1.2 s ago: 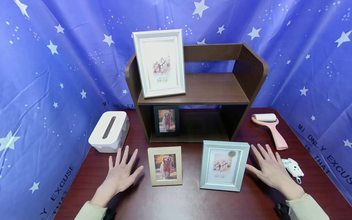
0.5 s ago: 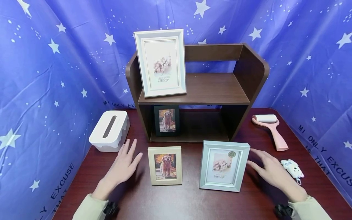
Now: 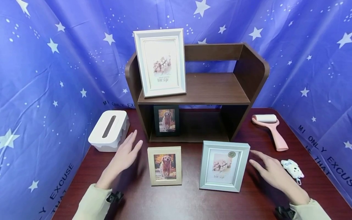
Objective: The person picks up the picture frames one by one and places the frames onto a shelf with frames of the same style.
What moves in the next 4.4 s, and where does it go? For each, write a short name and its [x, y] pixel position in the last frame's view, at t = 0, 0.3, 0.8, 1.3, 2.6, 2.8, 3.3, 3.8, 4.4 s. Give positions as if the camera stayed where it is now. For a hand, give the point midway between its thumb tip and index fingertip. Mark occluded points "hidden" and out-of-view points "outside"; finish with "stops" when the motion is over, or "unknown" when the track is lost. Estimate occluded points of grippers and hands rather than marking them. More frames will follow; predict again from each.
light blue picture frame with flower print: [224, 166] [224, 166] [224, 166] [224, 166] [224, 166] [224, 166] [224, 166] [223, 164] [222, 157]
left hand: [140, 137] [141, 134] [142, 127] [145, 124] stops
right hand: [254, 156] [254, 157] [254, 161] [255, 161] [248, 167] [247, 168] [245, 167] [244, 164] [244, 155]

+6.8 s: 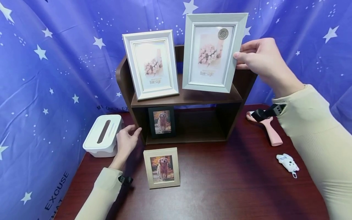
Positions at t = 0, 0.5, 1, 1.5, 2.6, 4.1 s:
light blue picture frame with flower print: [212, 54] [208, 59] [209, 61] [207, 63] stops
right hand: [238, 52] [232, 56] [232, 58] stops

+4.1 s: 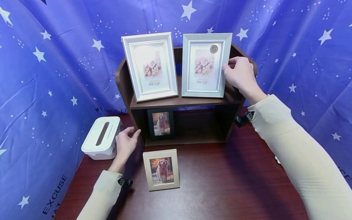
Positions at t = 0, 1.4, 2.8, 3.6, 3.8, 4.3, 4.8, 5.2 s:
left hand: [140, 129] [140, 129] [139, 130] [134, 139] [135, 143] [144, 164] [151, 172] [152, 173]
right hand: [229, 61] [232, 96] [236, 124] stops

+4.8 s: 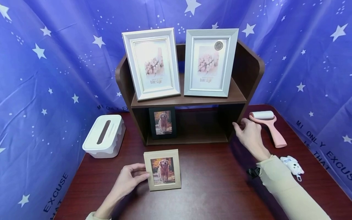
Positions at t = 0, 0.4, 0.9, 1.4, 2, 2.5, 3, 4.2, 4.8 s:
small beige picture frame with dog photo: [163, 170] [163, 170] [164, 170] [172, 160] [186, 143] [193, 134] [198, 127] [203, 123] [202, 123]
left hand: [152, 172] [153, 174] [154, 173] [163, 161] [177, 143] [185, 133] [190, 127] [195, 123] [195, 121]

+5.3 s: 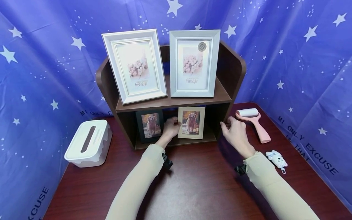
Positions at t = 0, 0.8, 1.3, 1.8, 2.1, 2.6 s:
left hand: [182, 120] [185, 121] [181, 120] [180, 128] [176, 134] [162, 149]

